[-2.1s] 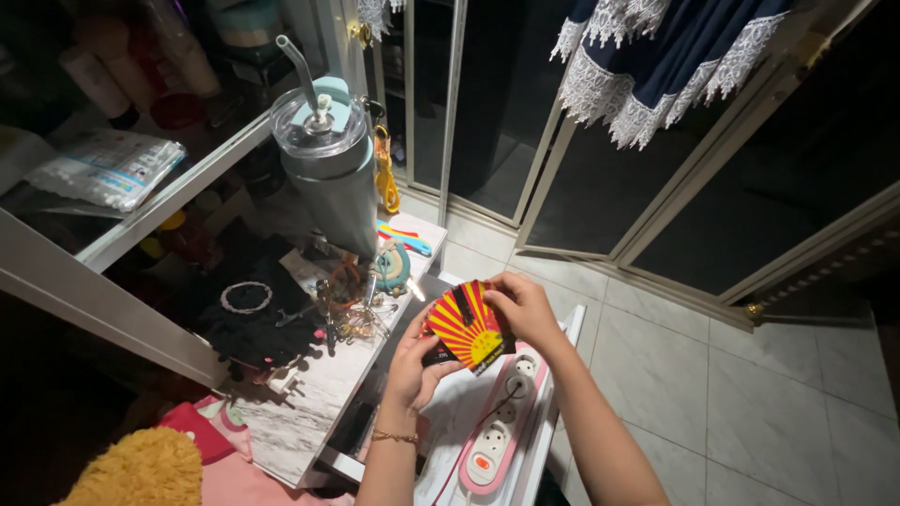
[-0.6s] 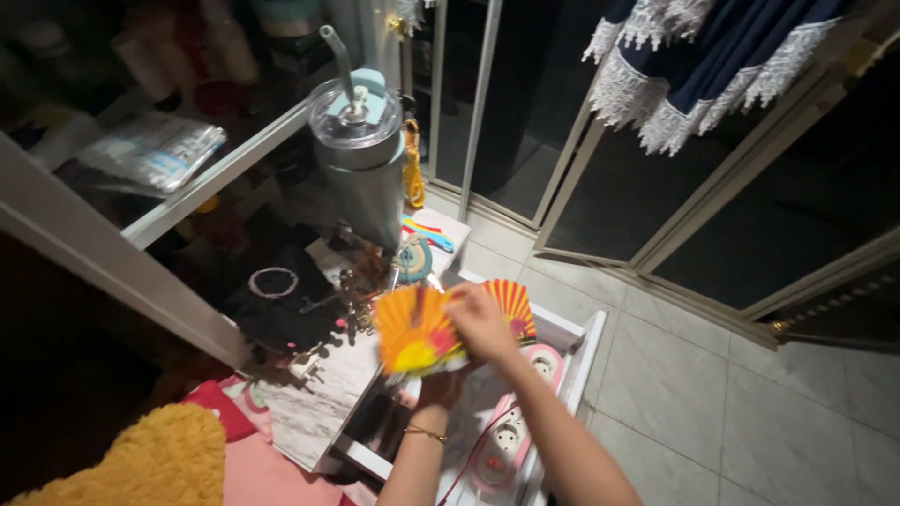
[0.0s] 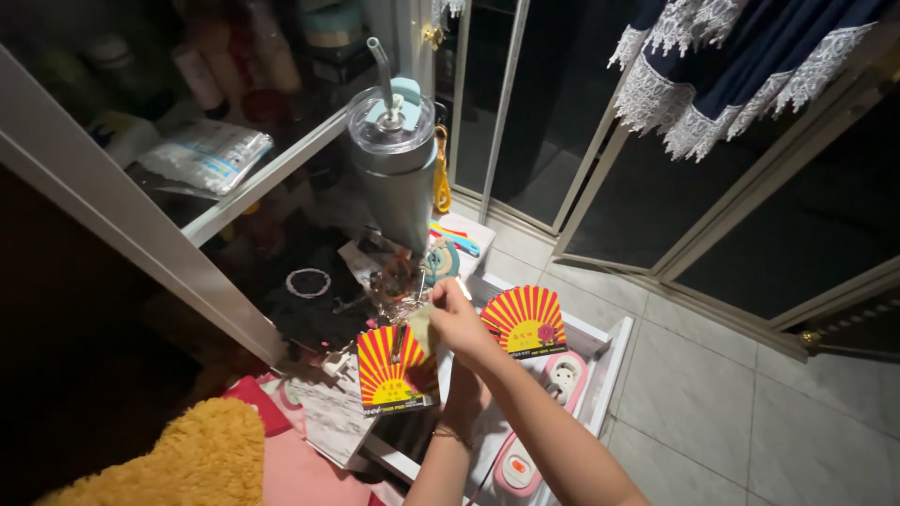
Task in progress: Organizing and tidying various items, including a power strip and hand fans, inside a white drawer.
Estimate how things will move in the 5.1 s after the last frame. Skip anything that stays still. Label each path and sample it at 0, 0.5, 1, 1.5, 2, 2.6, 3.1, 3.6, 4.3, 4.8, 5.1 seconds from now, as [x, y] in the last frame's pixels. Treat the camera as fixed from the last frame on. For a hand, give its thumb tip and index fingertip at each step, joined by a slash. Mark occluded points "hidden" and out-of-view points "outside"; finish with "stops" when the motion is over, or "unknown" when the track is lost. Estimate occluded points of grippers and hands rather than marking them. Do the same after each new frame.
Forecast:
red and yellow fan-shaped hairpin card: [397, 368] [392, 363] [407, 366] [367, 291] stops
stack of red and yellow fan-shaped hairpin cards: [523, 322] [511, 318] [519, 318] [544, 305] [508, 325] [509, 298] [494, 320] stops
small pale green paper packet: [420, 329] [404, 319] stops
left hand: [468, 345]/[474, 332] [464, 323]/[467, 310] [482, 312]/[482, 296] [498, 307]/[497, 283] [484, 302]/[479, 292] [473, 282]/[463, 263] [490, 306]/[492, 301] stops
right hand: [428, 314]/[430, 298] [420, 342]/[438, 328] [430, 346]/[429, 325] [415, 293]/[434, 253] [510, 288]/[511, 283] [569, 267]/[567, 265] [522, 281]/[517, 280] [543, 257]/[539, 257] [539, 264]/[536, 265] [536, 269]/[535, 269] [536, 270]/[536, 273]

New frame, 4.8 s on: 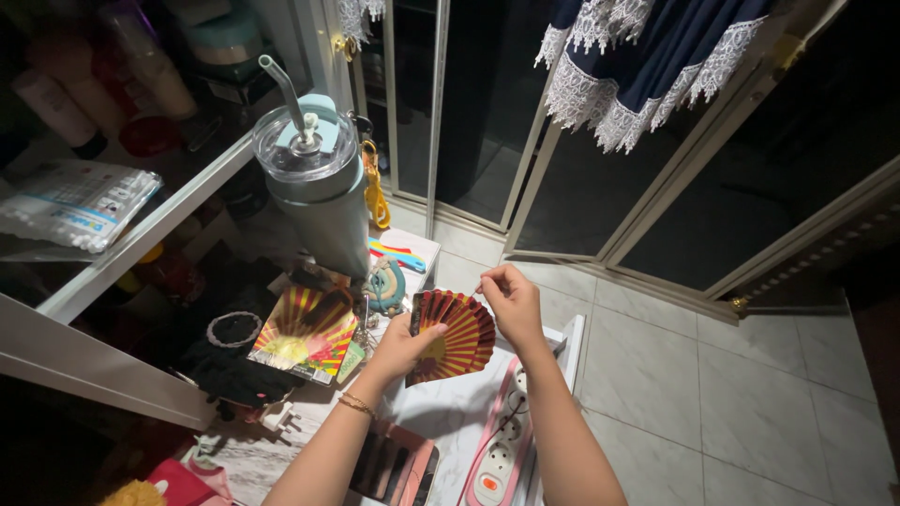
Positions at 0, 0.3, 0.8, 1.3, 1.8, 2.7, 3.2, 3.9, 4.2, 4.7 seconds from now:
stack of red and yellow fan-shaped hairpin cards: [450, 335] [449, 332] [443, 331] [448, 333] [452, 338] [450, 338] [455, 333] [448, 355] [442, 360] [445, 363]
left hand: [443, 328]/[449, 320] [443, 325]/[449, 320] [434, 314]/[439, 308] [440, 317]/[445, 314] [443, 328]/[448, 321] [446, 332]/[449, 326] [438, 323]/[442, 312] [442, 352]/[428, 328] [430, 354]/[416, 332] [435, 357]/[424, 333]
right hand: [484, 280]/[483, 281] [484, 282]/[485, 284] [469, 291]/[466, 288] [464, 294]/[466, 296] [502, 272]/[497, 276] [482, 295]/[486, 302] [500, 289]/[495, 279] [474, 317]/[470, 305] [465, 329]/[460, 317] [469, 330]/[466, 334]

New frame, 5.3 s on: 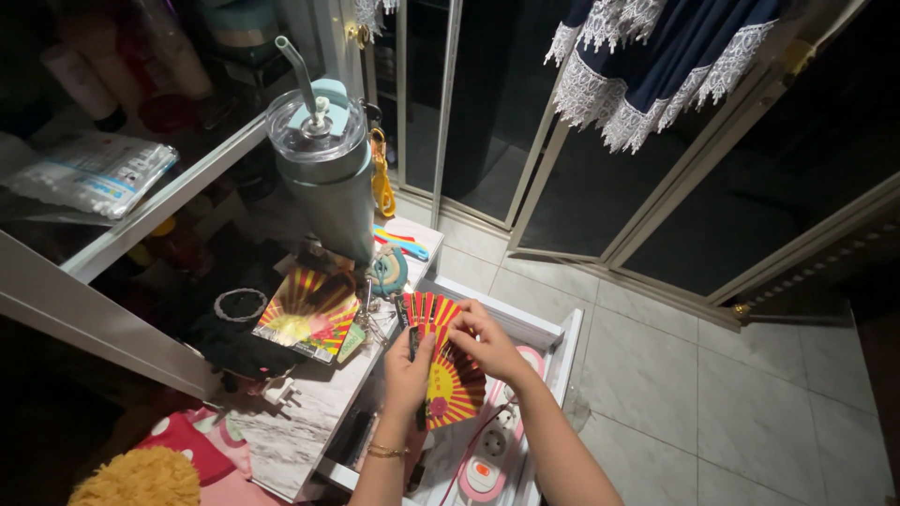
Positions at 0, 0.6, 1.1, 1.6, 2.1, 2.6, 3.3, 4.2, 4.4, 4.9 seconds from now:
stack of red and yellow fan-shaped hairpin cards: [444, 358] [442, 360] [446, 362] [458, 370] [442, 365] [446, 361] [446, 361] [441, 357] stops
left hand: [433, 336]/[437, 327] [422, 329]/[429, 326] [434, 340]/[436, 337] [456, 351]/[453, 347] [434, 341]/[434, 340] [433, 333]/[437, 329] [435, 333]/[438, 330] [428, 330]/[432, 324] [423, 328]/[428, 321] [416, 327]/[423, 322]
right hand: [453, 333]/[454, 334] [444, 339]/[446, 340] [468, 316]/[462, 310] [472, 310]/[468, 320] [495, 296]/[488, 301] [473, 306]/[467, 312] [471, 307]/[465, 314] [452, 325]/[456, 326] [445, 327]/[449, 321] [441, 336]/[445, 322]

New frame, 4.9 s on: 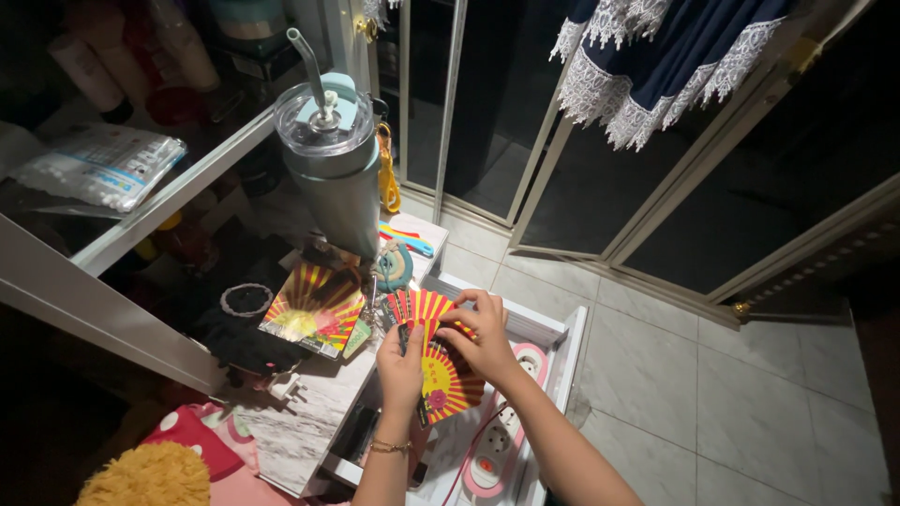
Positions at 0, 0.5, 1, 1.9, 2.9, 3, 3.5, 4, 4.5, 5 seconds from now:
stack of red and yellow fan-shaped hairpin cards: [440, 356] [458, 365] [464, 375] [450, 361] [446, 357] stops
left hand: [418, 325]/[425, 321] [459, 352]/[454, 348] [467, 354]/[464, 351] [439, 336]/[441, 339] [436, 332]/[439, 329] [437, 331]/[439, 329] [434, 331]/[436, 326] [426, 328]/[432, 325] stops
right hand: [443, 334]/[447, 321] [469, 309]/[462, 314] [476, 309]/[472, 318] [472, 308]/[467, 315] [468, 310]/[463, 315] [467, 310]/[462, 316] [455, 320]/[458, 323] [460, 317]/[454, 315] [461, 322]/[454, 314] [459, 329]/[446, 316]

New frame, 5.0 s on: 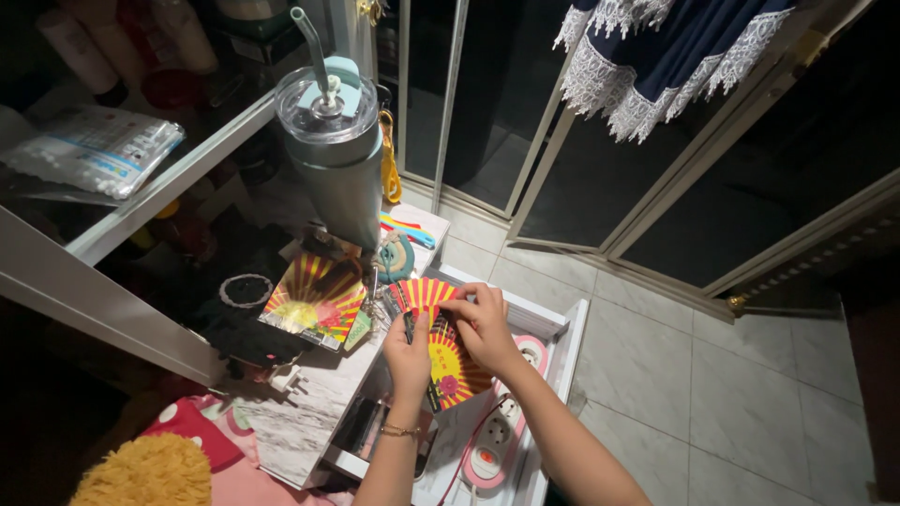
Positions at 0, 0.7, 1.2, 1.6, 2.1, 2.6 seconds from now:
right hand: [460, 319]/[447, 306] [446, 489]/[452, 482] [446, 477]/[448, 478] [454, 471]/[459, 476] [455, 478]/[454, 475] [472, 308]/[475, 306]

